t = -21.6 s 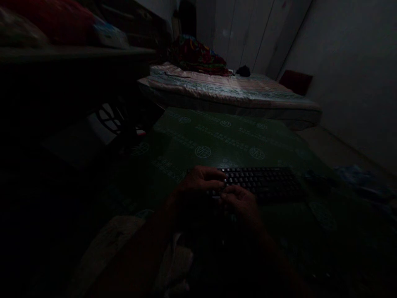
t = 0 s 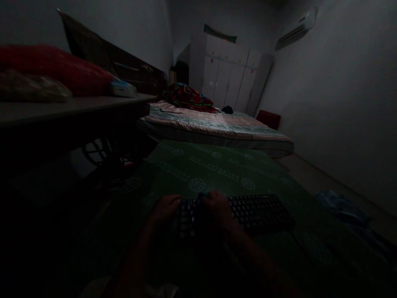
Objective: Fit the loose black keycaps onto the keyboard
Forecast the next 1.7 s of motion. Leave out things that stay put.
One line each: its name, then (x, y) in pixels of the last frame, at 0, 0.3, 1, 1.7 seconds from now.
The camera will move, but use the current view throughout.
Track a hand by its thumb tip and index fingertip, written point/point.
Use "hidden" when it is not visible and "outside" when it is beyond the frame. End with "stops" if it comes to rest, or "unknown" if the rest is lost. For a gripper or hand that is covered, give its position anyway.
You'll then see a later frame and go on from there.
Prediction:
blue cleaning cloth: (203, 201) (174, 212) (174, 224) (169, 245)
right hand: (196, 209)/(195, 209) (174, 220)/(173, 221) (169, 244)/(172, 241) (170, 261)/(169, 255)

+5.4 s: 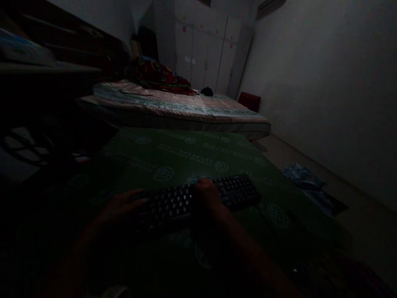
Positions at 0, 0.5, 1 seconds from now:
blue cleaning cloth: (197, 185) (223, 181) hidden
right hand: (196, 194)/(195, 196) (225, 184)/(223, 187) (140, 207)/(141, 207)

